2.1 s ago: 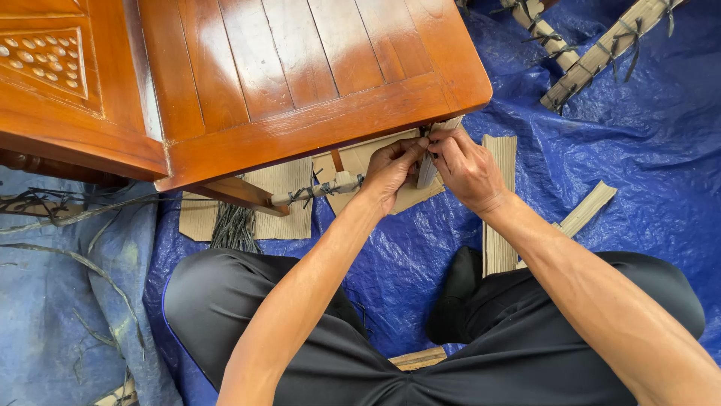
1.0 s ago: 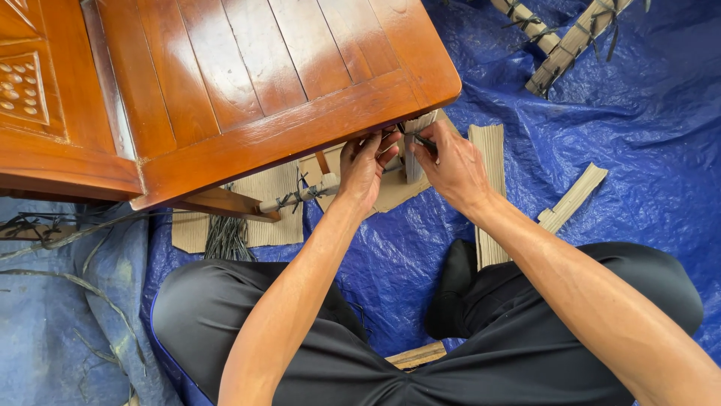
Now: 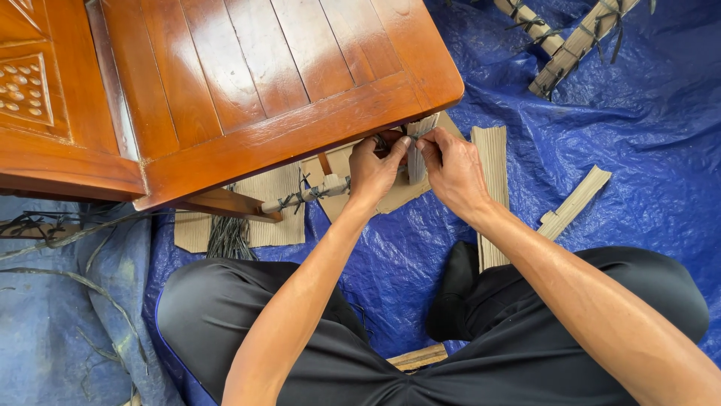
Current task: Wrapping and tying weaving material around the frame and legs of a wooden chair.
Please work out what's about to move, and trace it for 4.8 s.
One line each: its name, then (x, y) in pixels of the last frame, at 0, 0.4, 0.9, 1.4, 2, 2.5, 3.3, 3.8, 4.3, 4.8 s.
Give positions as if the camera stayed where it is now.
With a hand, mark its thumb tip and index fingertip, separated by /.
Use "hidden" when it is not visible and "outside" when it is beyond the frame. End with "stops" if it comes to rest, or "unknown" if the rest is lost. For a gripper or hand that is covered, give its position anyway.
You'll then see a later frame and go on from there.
right hand: (422, 141)/(424, 146) (421, 148)/(417, 154) (418, 157)/(430, 156) (427, 132)/(439, 134) (413, 148)/(421, 152) (426, 153)/(424, 149) (424, 148)/(426, 140) (419, 142)/(421, 138) (421, 145)/(425, 139) (412, 159)/(416, 146)

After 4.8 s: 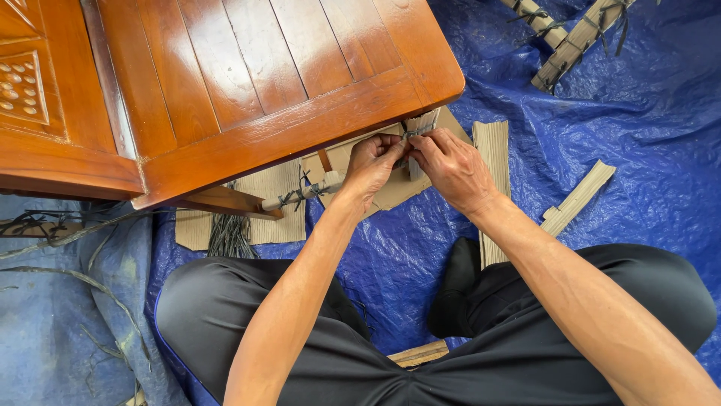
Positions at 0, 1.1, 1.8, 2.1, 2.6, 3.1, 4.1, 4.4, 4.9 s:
left hand: (404, 141)/(407, 145) (404, 145)/(411, 148) (392, 136)/(397, 137) (407, 141)/(402, 135) (403, 143)/(399, 140) (403, 139)/(396, 144) (275, 264)/(267, 261) (284, 261)/(277, 259) (266, 262)/(258, 263)
right hand: (413, 155)/(417, 143) (416, 142)/(419, 137) (412, 141)/(410, 133) (412, 136)/(415, 134) (412, 130)/(424, 141) (428, 125)/(436, 136) (370, 245)/(374, 238) (352, 252)/(358, 247) (360, 249)/(365, 246)

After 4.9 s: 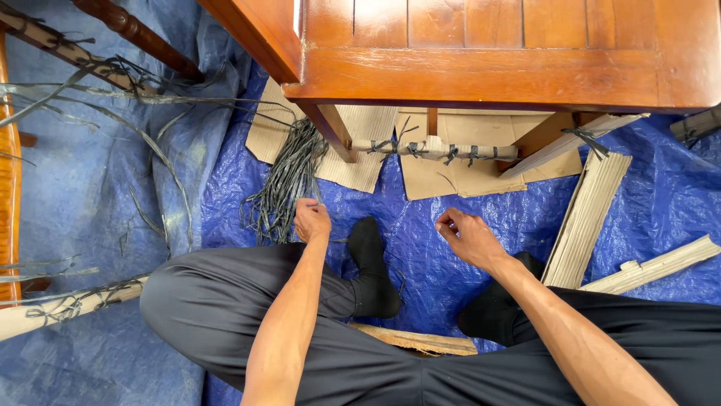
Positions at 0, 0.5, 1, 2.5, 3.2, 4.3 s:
dark plastic tie strip: (309, 197) (362, 186) (449, 219) hidden (534, 165) (529, 161)
left hand: (323, 206)/(314, 204) (364, 192)/(366, 191) (435, 227)/(435, 228) (512, 129)/(510, 115) (513, 152)/(512, 155) (504, 168)/(506, 166)
right hand: (438, 227)/(441, 226) (438, 225)/(441, 223) (449, 210)/(447, 222) (580, 137)/(569, 127) (574, 176)/(578, 169) (550, 166)/(552, 160)

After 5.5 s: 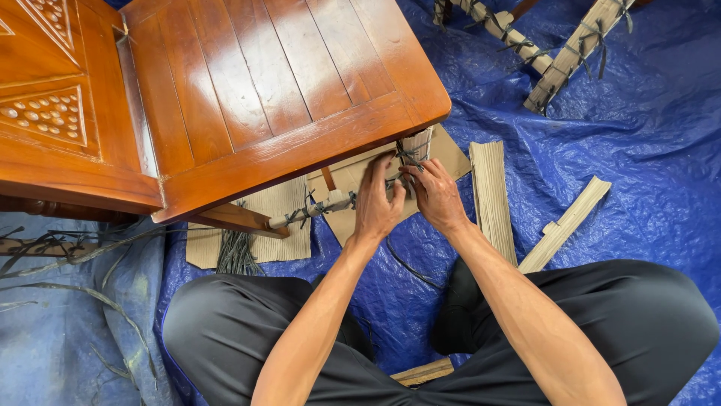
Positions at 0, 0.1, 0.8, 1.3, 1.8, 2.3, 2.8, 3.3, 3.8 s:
dark plastic tie strip: (402, 175) (403, 174) (408, 169) (409, 172) (409, 173) (410, 171) (413, 169) stops
left hand: (397, 180)/(391, 156) (401, 183)/(396, 154) (405, 173)/(402, 158) (401, 178)/(402, 174) (402, 185)/(402, 179) (398, 179)/(407, 164) (408, 168)/(406, 172) (412, 169)/(416, 171) (395, 166)/(394, 167)
right hand: (411, 179)/(403, 167) (410, 177)/(403, 168) (414, 173)/(414, 169) (414, 169)/(415, 162) (414, 171)/(418, 168) (412, 176)/(415, 170) (420, 176)/(421, 166) (419, 180)/(422, 168) (427, 169)/(432, 169)

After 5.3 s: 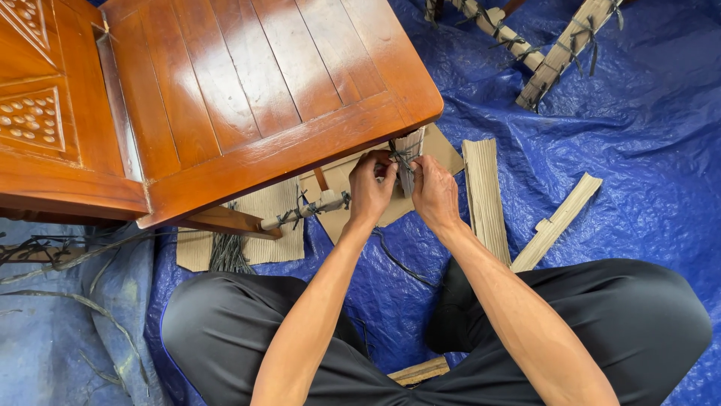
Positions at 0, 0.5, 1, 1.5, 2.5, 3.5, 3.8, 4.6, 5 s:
dark plastic tie strip: (406, 166) (404, 178) (403, 180) (407, 181) (407, 178) (396, 180) stops
dark plastic tie strip: (400, 266) (400, 266) (400, 266) (400, 266) (400, 266) (400, 266) (382, 264) (423, 155) (416, 171)
left hand: (394, 163)/(390, 157) (395, 170)/(396, 173) (397, 173)/(402, 179) (396, 177)/(397, 182) (400, 179)/(394, 175) (379, 181)/(376, 176) (344, 221)/(346, 213) (353, 182)/(353, 171) (387, 162)/(387, 152)
right hand: (415, 164)/(418, 166) (409, 177)/(400, 180) (397, 186)/(394, 192) (404, 181)/(402, 186) (409, 172)/(401, 180) (418, 187)/(415, 195) (393, 276)/(404, 264) (436, 158)/(433, 160) (407, 147)/(401, 132)

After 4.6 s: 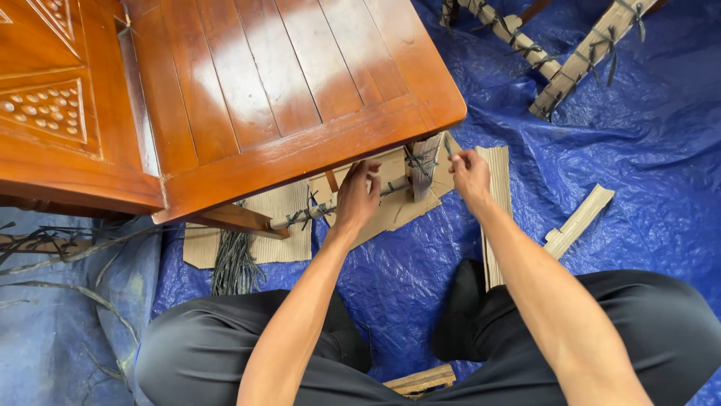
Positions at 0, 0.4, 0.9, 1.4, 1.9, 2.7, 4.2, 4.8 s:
dark plastic tie strip: (449, 151) (443, 167) (434, 189) (424, 192) (423, 191) (420, 194) (417, 187) (425, 180)
left hand: (375, 176)/(376, 165) (407, 157)/(406, 147) (404, 176)/(403, 184) (403, 184)/(401, 192) (406, 185)/(402, 194) (405, 200)/(409, 202) (415, 200)/(413, 185) (419, 191)/(422, 186)
right hand: (458, 156)/(454, 158) (433, 142)/(427, 127) (445, 174)/(446, 175) (436, 195)/(440, 195) (427, 198)/(430, 195) (425, 197)/(428, 183) (420, 196)/(417, 188) (421, 193)/(423, 181)

